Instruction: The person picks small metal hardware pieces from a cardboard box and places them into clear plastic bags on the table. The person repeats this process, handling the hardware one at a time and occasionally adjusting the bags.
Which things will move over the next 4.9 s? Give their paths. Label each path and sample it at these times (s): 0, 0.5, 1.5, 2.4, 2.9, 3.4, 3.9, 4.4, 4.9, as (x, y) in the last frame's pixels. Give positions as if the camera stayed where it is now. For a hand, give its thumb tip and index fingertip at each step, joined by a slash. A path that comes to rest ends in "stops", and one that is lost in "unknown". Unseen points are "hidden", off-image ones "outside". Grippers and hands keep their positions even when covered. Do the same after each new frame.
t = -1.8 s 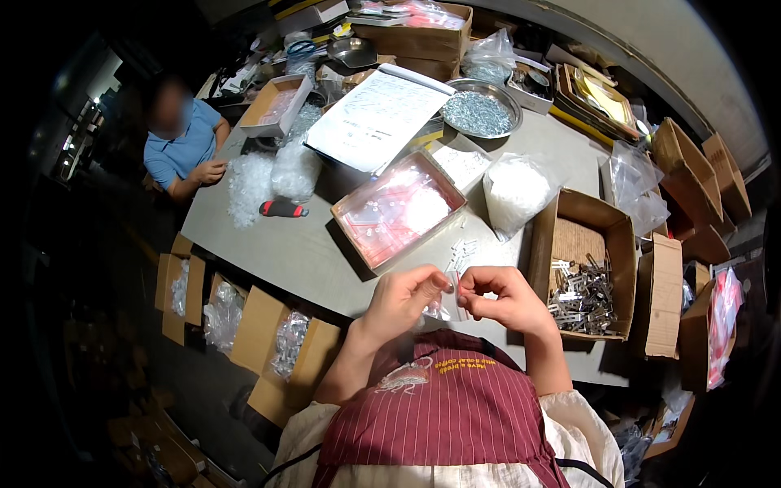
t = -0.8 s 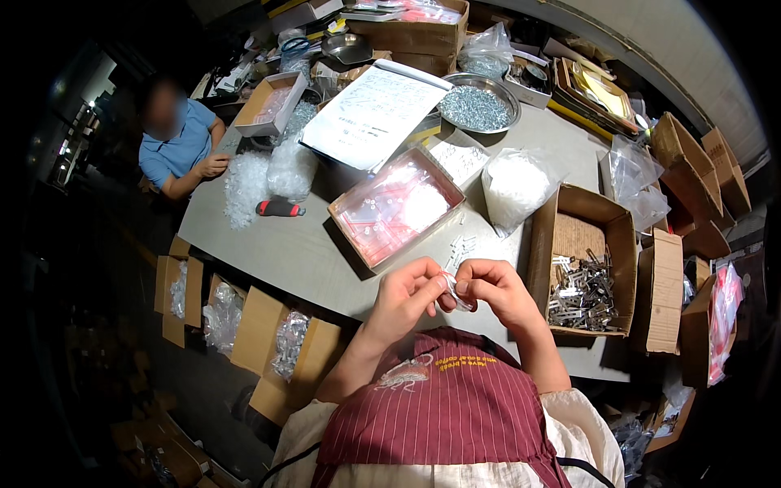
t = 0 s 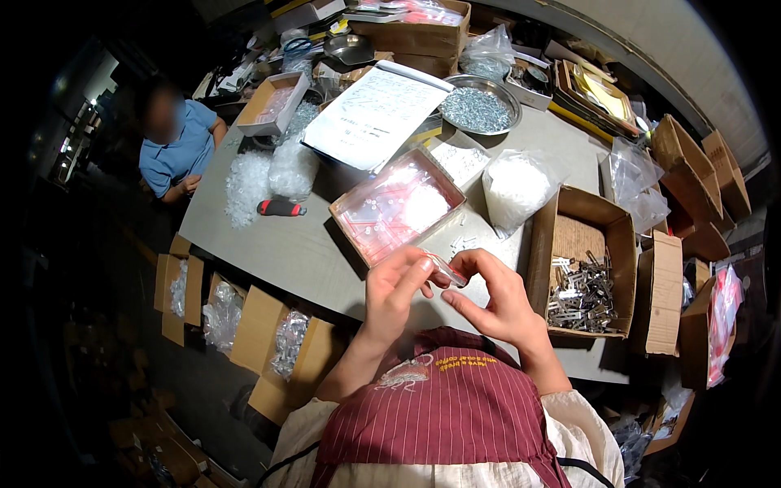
small clear zip bag with hardware: (445, 273) (454, 275) (428, 319) (453, 292) (443, 298) (451, 311) (465, 311) stops
left hand: (425, 262)/(435, 264) (431, 267)/(437, 256) (408, 306)/(415, 289) (434, 268)/(435, 264) (446, 271)/(444, 269) (453, 281)/(452, 282) stops
right hand: (451, 291)/(460, 271) (472, 279)/(475, 270) (468, 292)/(467, 275) (460, 280)/(458, 272) (458, 275)/(458, 276) (472, 286)/(472, 287) (471, 292)/(474, 290) (470, 293)/(473, 292) (470, 292)/(466, 288)

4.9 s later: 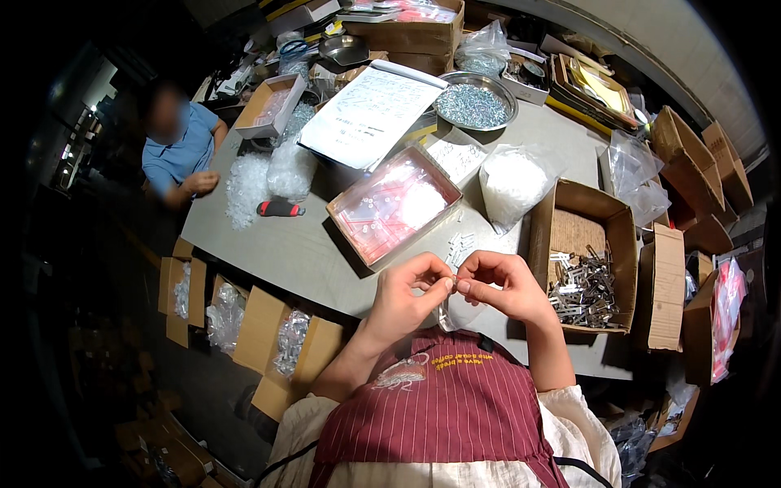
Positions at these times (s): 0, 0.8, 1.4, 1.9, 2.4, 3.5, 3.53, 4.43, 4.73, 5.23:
small clear zip bag with hardware: (455, 307) (449, 299) (449, 298) (443, 288) (443, 284) (435, 275) (435, 275) (458, 291) (449, 290) (446, 287)
left hand: (449, 280)/(447, 280) (446, 272)/(444, 270) (447, 275)/(445, 273) (433, 264)/(428, 265) (426, 262)/(423, 262) (419, 246)/(434, 272) (420, 247)/(433, 273) (442, 250)/(432, 251) (448, 275)/(444, 282) (439, 272)/(441, 280)
right hand: (465, 287)/(461, 284) (459, 282)/(465, 276) (461, 281)/(466, 276) (468, 290)/(468, 282) (471, 292)/(474, 285) (473, 269)/(468, 269) (472, 270)/(466, 270) (460, 289)/(462, 289) (451, 291)/(463, 292) (465, 279)/(458, 285)

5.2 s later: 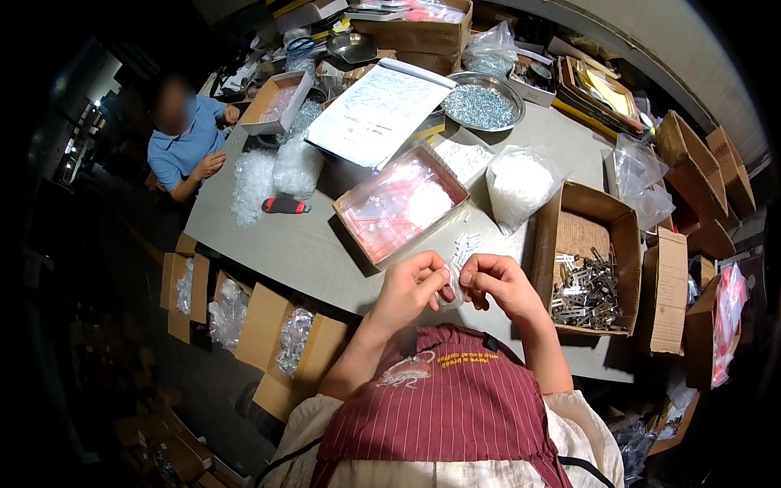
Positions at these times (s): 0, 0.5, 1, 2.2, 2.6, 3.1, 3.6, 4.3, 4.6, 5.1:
small clear zip bag with hardware: (453, 287) (464, 295) (449, 295) (455, 288) (445, 289) (443, 284) (438, 296) (452, 300) (454, 284) (452, 278)
left hand: (446, 271)/(447, 280) (451, 275)/(455, 270) (445, 264)/(450, 264) (451, 266)/(450, 261) (435, 262)/(434, 261) (426, 259)/(427, 259) (440, 268)/(440, 268) (450, 282)/(450, 288) (445, 278)/(447, 285) (443, 268)/(449, 272)
right hand: (471, 279)/(464, 285) (481, 284)/(475, 289) (462, 270)/(466, 264) (462, 270)/(464, 271) (466, 280)/(468, 279) (470, 286)/(469, 284) (468, 293)/(466, 290) (457, 294)/(465, 292) (471, 279)/(466, 283) (455, 286)/(457, 268)

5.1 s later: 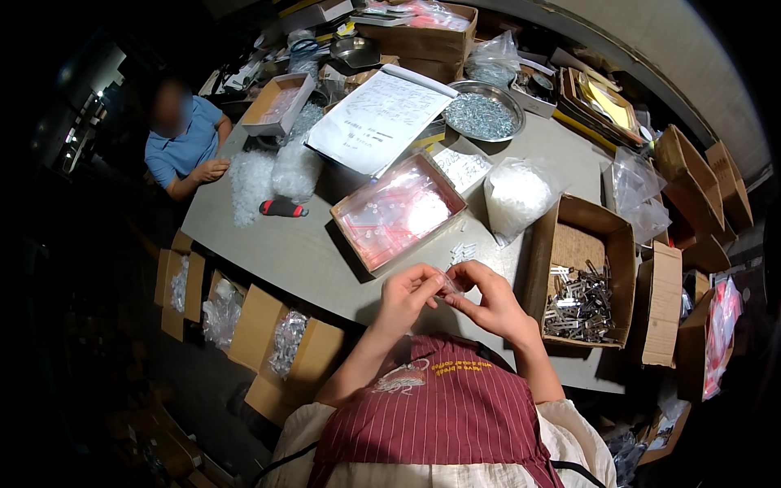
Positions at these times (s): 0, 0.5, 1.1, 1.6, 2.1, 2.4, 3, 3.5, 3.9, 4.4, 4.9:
small clear zip bag with hardware: (448, 288) (444, 291) (441, 309) (442, 312) (444, 315) (441, 301) (430, 297) (435, 294) (437, 278) (440, 282) (440, 287)
left hand: (439, 278)/(444, 282) (432, 277)/(436, 273) (442, 290)/(441, 287) (444, 288)/(444, 285) (449, 291)/(445, 295) (436, 280)/(434, 286) (419, 271)/(421, 274) (427, 264)/(440, 272) (437, 272)/(443, 275) (444, 283)/(442, 276) (446, 287)/(438, 286)
right hand: (450, 296)/(453, 278) (462, 292)/(457, 283) (465, 304)/(465, 304) (459, 288)/(454, 291) (456, 294)/(456, 299) (453, 293)/(452, 296) (458, 300)/(454, 302) (461, 287)/(459, 285) (473, 266)/(468, 270) (457, 284)/(456, 283) (451, 287)/(452, 288)

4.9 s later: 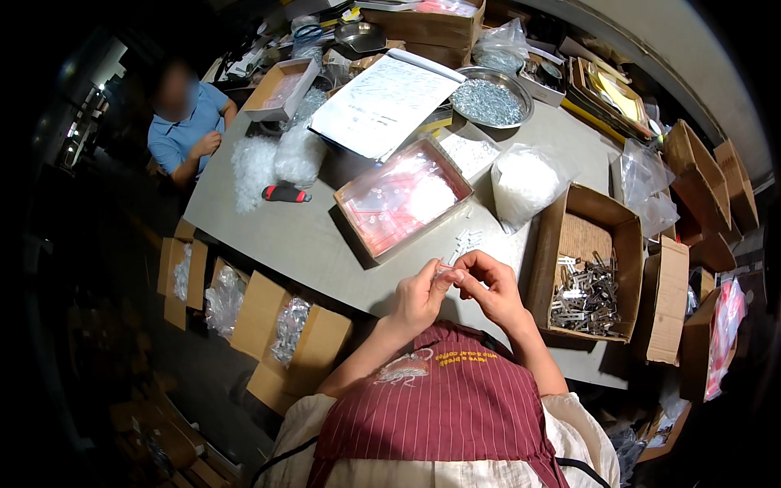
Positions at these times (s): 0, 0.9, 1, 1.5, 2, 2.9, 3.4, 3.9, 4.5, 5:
small clear zip bag with hardware: (445, 274) (426, 269) (429, 271) (352, 259) (276, 320) hidden hidden hidden hidden hidden
small clear zip bag with white pieces: hidden hidden hidden hidden hidden (426, 217) (445, 289) (411, 283) (429, 296) (445, 288)
small white plastic pieces: hidden hidden hidden hidden hidden hidden hidden hidden (478, 268) (486, 283)
left hand: (452, 274)/(443, 273) (422, 262)/(420, 277) (424, 264)/(423, 276) (343, 255)/(350, 256) (266, 321)/(272, 310) (361, 286)/(358, 274) (433, 294)/(433, 295) (408, 264)/(406, 263) (441, 290)/(432, 282) (452, 296)/(447, 276)
right hand: (456, 274)/(457, 275) (444, 280)/(441, 279) (442, 280)/(440, 277) (449, 238)/(446, 233) (406, 218)/(416, 205) (435, 212)/(431, 213) (458, 277)/(457, 273) (471, 279)/(471, 275) (479, 279)/(484, 272) (479, 291)/(484, 279)

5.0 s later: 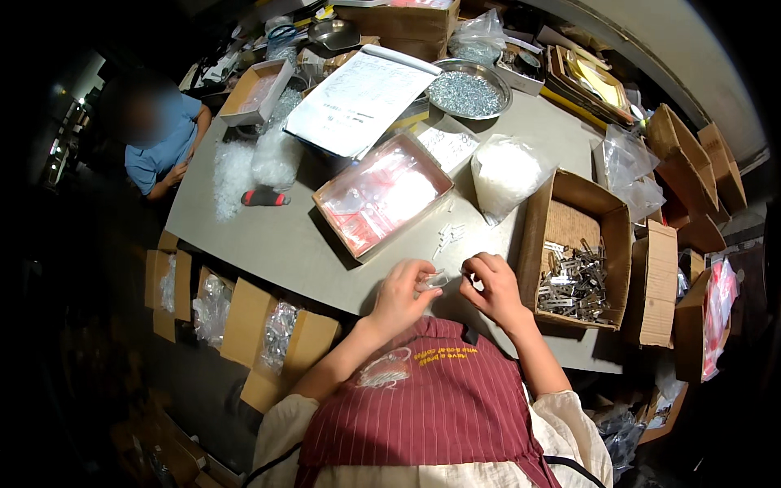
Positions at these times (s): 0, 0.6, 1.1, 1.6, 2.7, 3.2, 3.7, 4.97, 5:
small clear zip bag with white pieces: (430, 284) (443, 292) (436, 294) (431, 292) (426, 292) (457, 285) (468, 286) (402, 279) (396, 279)
slotted metal hardware piece: hidden hidden hidden (588, 232) (552, 199) stops
slotted metal hardware piece: hidden hidden hidden hidden (578, 249) (550, 243) (474, 284) hidden hidden
left hand: (437, 292)/(430, 272) (440, 294)/(450, 267) (450, 299)/(443, 290) (443, 297)/(436, 289) (440, 295)/(432, 288) (473, 287)/(466, 277) (481, 295)/(483, 278) (380, 270)/(381, 269) (372, 272)/(374, 270)
right hand: (464, 285)/(468, 273) (467, 323)/(442, 298) (560, 241)/(565, 231) (581, 215)/(586, 213) (579, 246)/(591, 245) (559, 245)/(557, 252) (497, 306)/(480, 288) (431, 275)/(430, 269) (423, 275)/(423, 269)

